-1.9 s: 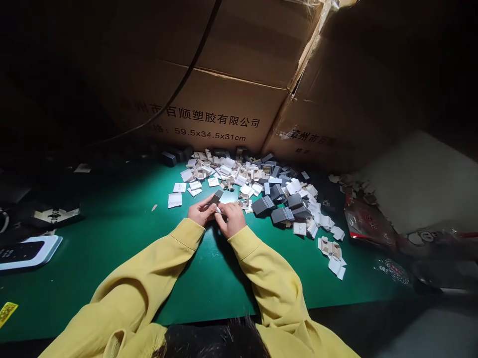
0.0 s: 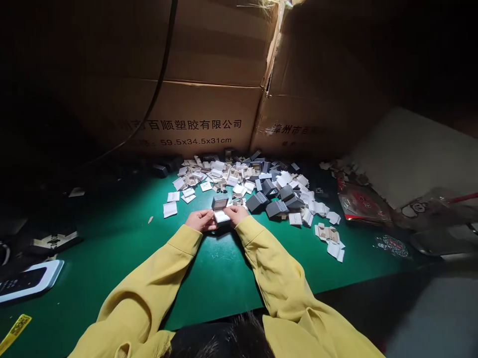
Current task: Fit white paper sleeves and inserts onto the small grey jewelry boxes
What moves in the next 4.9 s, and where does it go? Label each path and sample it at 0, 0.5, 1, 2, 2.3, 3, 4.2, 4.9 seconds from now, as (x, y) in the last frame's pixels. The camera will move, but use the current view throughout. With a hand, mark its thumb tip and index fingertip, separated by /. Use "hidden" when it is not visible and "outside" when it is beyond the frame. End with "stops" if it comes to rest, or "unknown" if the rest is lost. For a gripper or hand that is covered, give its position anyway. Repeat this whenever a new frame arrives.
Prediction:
small grey jewelry box: (221, 213) (222, 208) (222, 211) (236, 205) (280, 171) (279, 176) stops
small grey jewelry box: (159, 170) (159, 170) (159, 170) (159, 170) (159, 170) (151, 170) (139, 193) (199, 195)
white box insert: (170, 209) (170, 209) (170, 209) (170, 209) (170, 209) (170, 209) (162, 219) (230, 202)
left hand: (218, 211)/(218, 212) (218, 214)/(217, 200) (219, 220)/(220, 208) (231, 214)/(235, 200) (272, 183)/(275, 167) (173, 170)/(161, 158) (139, 198)/(141, 195) (195, 198)/(196, 197)
right hand: (222, 209)/(224, 214) (218, 207)/(224, 209) (215, 212)/(216, 213) (235, 205)/(239, 203) unknown

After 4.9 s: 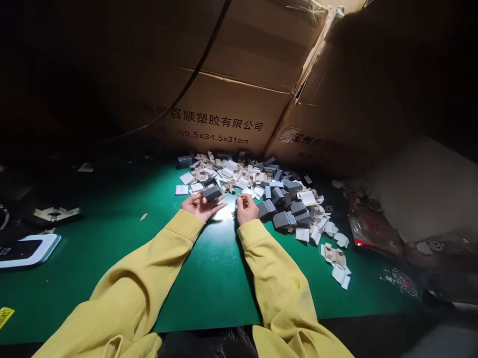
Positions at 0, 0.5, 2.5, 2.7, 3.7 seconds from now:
small grey jewelry box: (211, 192) (220, 202) (225, 205) (226, 205) (207, 199)
white box insert: (238, 204) (231, 207) (220, 211) (221, 211) (206, 203)
left hand: (205, 193)/(205, 193) (217, 199)/(215, 186) unknown
right hand: (239, 197)/(238, 197) (236, 201)/(236, 200) (222, 210)/(220, 210) (221, 210)/(222, 209) (229, 205)/(224, 204)

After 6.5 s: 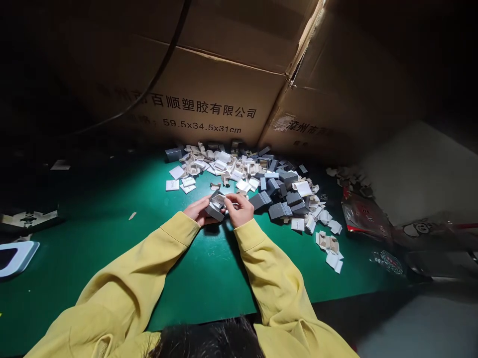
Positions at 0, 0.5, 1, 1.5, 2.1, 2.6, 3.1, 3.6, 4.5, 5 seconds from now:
small grey jewelry box: (217, 207) (217, 208) (217, 208) (221, 211) (193, 199) (173, 194) (188, 203) (194, 208) stops
white box insert: (215, 206) (216, 207) (216, 208) (220, 214) (194, 202) (173, 195) (188, 207) (193, 211) stops
white folded paper sleeve: (177, 172) (177, 172) (177, 172) (177, 172) (177, 172) (177, 172) (217, 195) (220, 205) (219, 199) (217, 199)
left hand: (212, 200)/(218, 195) (213, 199)/(220, 195) (214, 201)/(218, 194) (216, 207)/(220, 200) (194, 188)/(197, 185) (172, 181)/(182, 177) (193, 191)/(201, 190) (200, 195)/(209, 198) stops
right hand: (226, 199)/(224, 197) (226, 200)/(222, 200) (223, 201)/(221, 202) (227, 201)/(225, 196) (212, 191)/(207, 187) (199, 174)/(195, 175) (228, 197)/(228, 202) (228, 204)/(231, 205) (225, 200)/(229, 192) (225, 200)/(222, 193)

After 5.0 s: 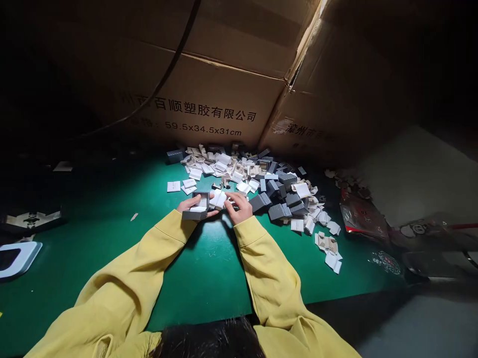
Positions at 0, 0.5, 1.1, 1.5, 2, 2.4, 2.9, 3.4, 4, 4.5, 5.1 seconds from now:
small grey jewelry box: (196, 207) (199, 209) (199, 209) (203, 209) (209, 205) (211, 204) (210, 204) (210, 204) (210, 203) (204, 201) (206, 205)
white box insert: (196, 209) (200, 211) (201, 211) (203, 212) (207, 206) hidden hidden hidden hidden hidden (206, 204)
white folded paper sleeve: (218, 200) (219, 200) (219, 201) (221, 200) (235, 192) (218, 199) (216, 203) (216, 205) (216, 207) (210, 207) (209, 201)
left hand: (202, 196)/(211, 196) (205, 197)/(213, 199) (205, 197)/(215, 200) (207, 198)/(214, 197) (203, 192)/(208, 185) (211, 201)/(211, 187) (213, 204)/(211, 188) (212, 204)/(211, 188) (212, 203)/(211, 188) (206, 196)/(207, 186) (202, 191)/(207, 187)
right hand: (226, 201)/(223, 194) (219, 207)/(221, 195) (218, 208)/(219, 193) (222, 207)/(223, 195) (228, 198)/(234, 190) (216, 207)/(218, 196) (214, 214)/(214, 200) (214, 215)/(215, 205) (213, 216)/(212, 204) (209, 216)/(209, 209) (209, 215)/(208, 209)

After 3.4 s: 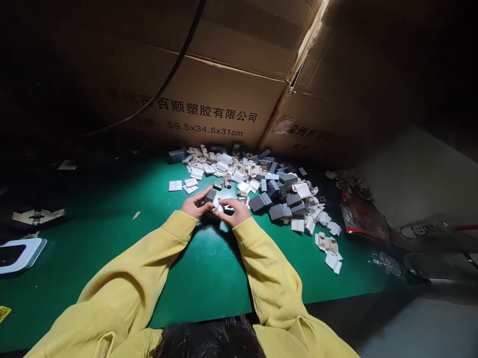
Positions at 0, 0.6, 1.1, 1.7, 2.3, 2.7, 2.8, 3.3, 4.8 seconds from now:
left hand: (214, 203)/(212, 187) (213, 202)/(213, 187) (208, 195)/(208, 186) (203, 190)/(208, 187) (215, 201)/(214, 187) (214, 201)/(215, 187) (215, 202)/(215, 188) (217, 205)/(218, 191) (208, 195)/(210, 189)
right hand: (215, 214)/(216, 204) (214, 215)/(214, 203) (211, 215)/(210, 208) (210, 214)/(209, 208) (213, 211)/(216, 203) (216, 211)/(215, 205) (215, 212)/(214, 206) (214, 216)/(212, 211) (210, 216)/(207, 208)

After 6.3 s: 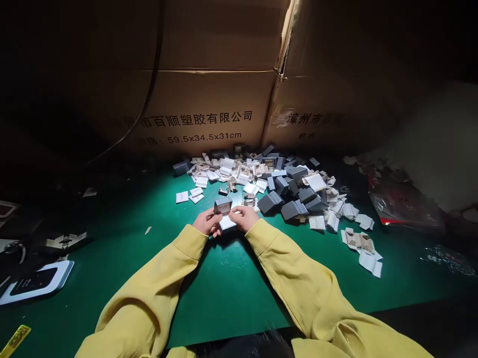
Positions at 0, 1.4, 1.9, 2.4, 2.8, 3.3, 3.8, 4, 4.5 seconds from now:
small grey jewelry box: (224, 214) (220, 206) (219, 206) (227, 211) (235, 216) (273, 213) (265, 227) (272, 225) (272, 225)
white box insert: (227, 223) (218, 213) (222, 216) hidden hidden hidden hidden hidden hidden
left hand: (226, 214)/(228, 209) (211, 205)/(223, 204) (215, 209)/(220, 200) (227, 220)/(225, 203) (234, 226)/(234, 210) (277, 227)/(275, 205) (247, 193)/(242, 181) (206, 177)/(198, 166) (184, 169)/(180, 160)
right hand: (224, 213)/(230, 218) (216, 225)/(216, 214) (226, 211)/(222, 214) (223, 215)/(224, 216) (232, 220)/(232, 212) (299, 218)/(300, 213) (271, 224)/(265, 212) (237, 228)/(230, 225) (234, 204)/(229, 202)

